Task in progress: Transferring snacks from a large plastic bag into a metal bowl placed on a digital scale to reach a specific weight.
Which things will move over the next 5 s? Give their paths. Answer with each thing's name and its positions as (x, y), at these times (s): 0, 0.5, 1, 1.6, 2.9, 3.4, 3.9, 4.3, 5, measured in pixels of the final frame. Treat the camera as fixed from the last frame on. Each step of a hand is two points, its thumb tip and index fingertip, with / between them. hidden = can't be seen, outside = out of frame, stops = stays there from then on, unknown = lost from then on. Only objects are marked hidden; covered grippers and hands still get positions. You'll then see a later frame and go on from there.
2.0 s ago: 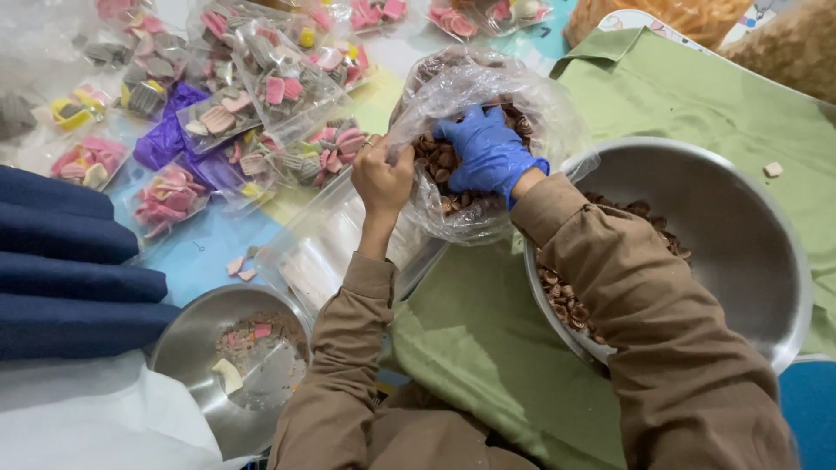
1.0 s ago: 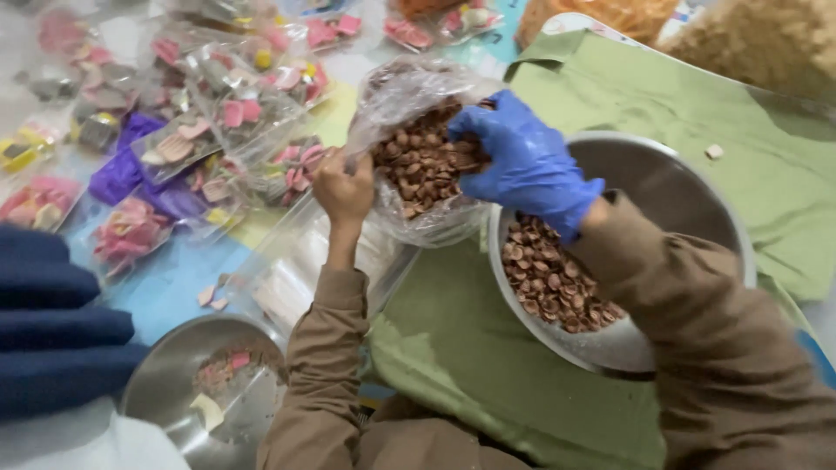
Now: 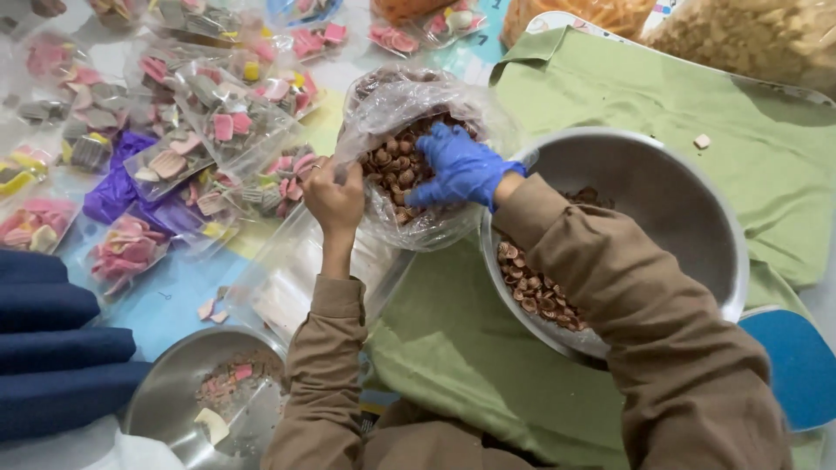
handful of brown snacks: hidden hidden (427, 165) (424, 130) hidden hidden hidden hidden hidden
right hand: (409, 208)/(421, 162) (426, 212)/(407, 177) (429, 205)/(408, 172) (391, 146)/(409, 119) (472, 209)/(474, 186) (517, 192)/(518, 179) (494, 193)/(495, 175) (535, 215)/(533, 202) (404, 215)/(374, 158)

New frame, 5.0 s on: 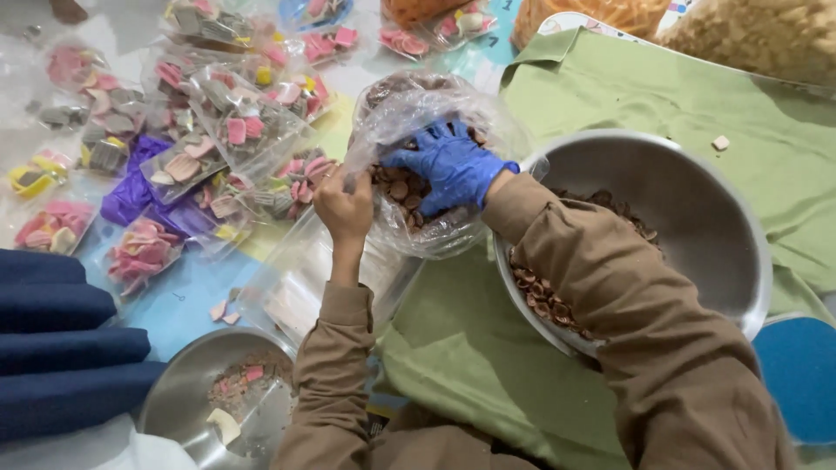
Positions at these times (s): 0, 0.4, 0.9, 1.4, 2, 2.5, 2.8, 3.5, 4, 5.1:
handful of brown snacks: hidden hidden hidden (428, 154) (439, 146) (621, 219) hidden hidden hidden hidden
right hand: (418, 219)/(388, 162) (420, 211)/(395, 165) (421, 212)/(397, 173) (426, 184)/(410, 163) (405, 184)/(411, 148) (594, 254)/(596, 208) (584, 280)/(568, 238) (467, 187)/(458, 166) (393, 195)/(419, 130) (413, 174)/(414, 141)

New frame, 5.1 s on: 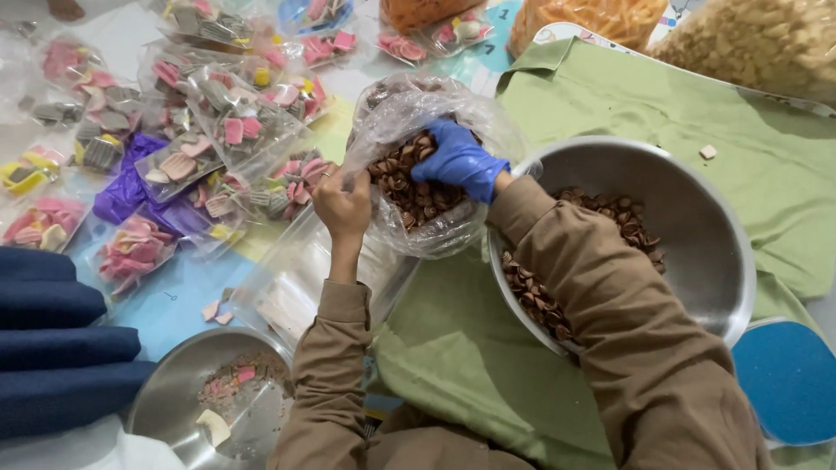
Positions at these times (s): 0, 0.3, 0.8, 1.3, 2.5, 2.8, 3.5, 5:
handful of brown snacks: (426, 149) (443, 139) (451, 138) (598, 202) hidden hidden hidden hidden
handful of brown snacks: hidden hidden hidden hidden hidden hidden (410, 171) (592, 189)
right hand: (408, 175)/(409, 142) (407, 161)/(414, 131) (418, 162)/(427, 139) (565, 228)/(568, 196) (401, 183)/(392, 163) (398, 193)/(414, 155) (393, 201)/(382, 161) (568, 209)/(562, 186)

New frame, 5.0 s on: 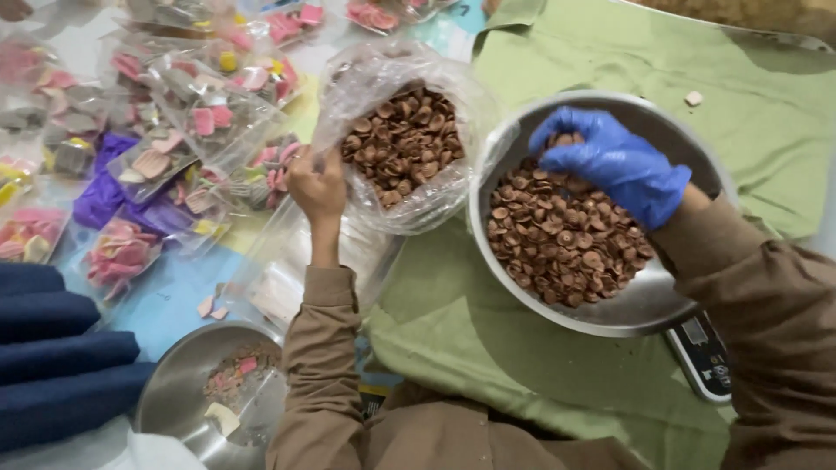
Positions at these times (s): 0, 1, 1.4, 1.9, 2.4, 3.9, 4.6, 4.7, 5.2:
left hand: (336, 147)/(329, 155) (336, 150)/(331, 162) (332, 153)/(331, 164) (331, 160)/(330, 170) (330, 161)/(329, 168) (330, 156)/(333, 162) (332, 160)/(332, 169) (333, 161)/(332, 172) (336, 166)/(333, 173)
right hand: (541, 170)/(534, 146) (391, 170)/(375, 137) (393, 192)/(371, 157) (378, 198)/(369, 121) (391, 186)/(378, 146) (551, 197)/(556, 170) (407, 211)/(389, 138) (411, 213)/(394, 149) (421, 208)/(390, 157)

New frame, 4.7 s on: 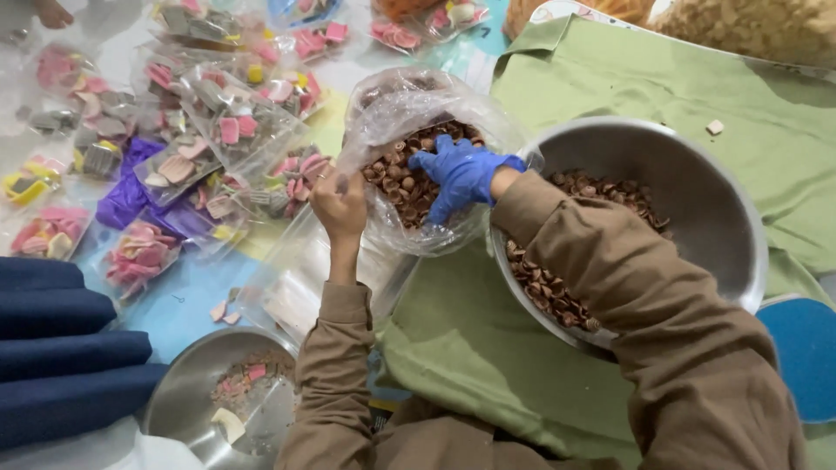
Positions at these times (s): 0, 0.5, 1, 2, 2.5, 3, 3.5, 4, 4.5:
handful of brown snacks: hidden hidden (435, 173) (442, 144) (600, 186) hidden hidden hidden hidden
left hand: (357, 174)/(355, 185) (359, 179)/(356, 186) (359, 178)/(359, 181) (358, 173)/(356, 183) (361, 167)/(360, 170) (361, 169)/(357, 171) (360, 164)/(358, 165) (362, 172)/(360, 178) (361, 176)/(360, 184)
right hand: (432, 228)/(416, 164) (443, 223)/(414, 172) (438, 203)/(417, 168) (422, 156)/(419, 134) (571, 211)/(570, 177) (595, 246)/(585, 208) (427, 208)/(415, 163) (418, 184)/(405, 149) (438, 229)/(415, 173)

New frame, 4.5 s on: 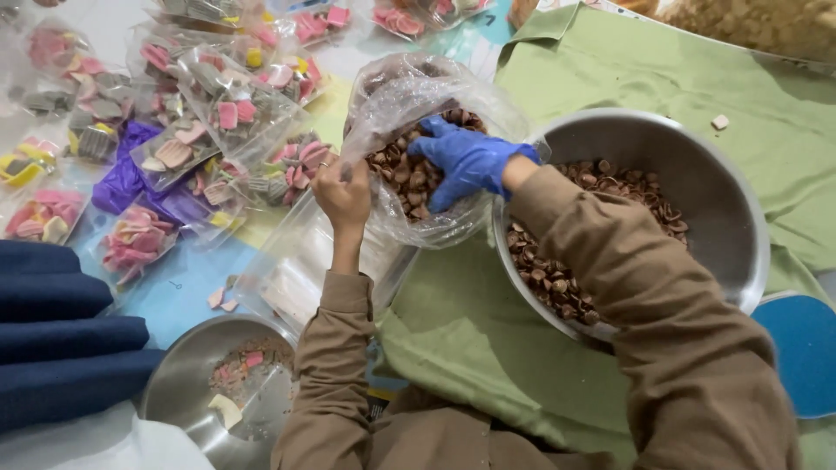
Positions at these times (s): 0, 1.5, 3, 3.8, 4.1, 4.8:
handful of brown snacks: hidden hidden hidden hidden (423, 167) (501, 145)
right hand: (438, 219)/(416, 161) (480, 142)/(479, 124) (414, 156)/(425, 146) (423, 207)/(404, 154) (424, 198)/(400, 157) (489, 174)/(472, 146)

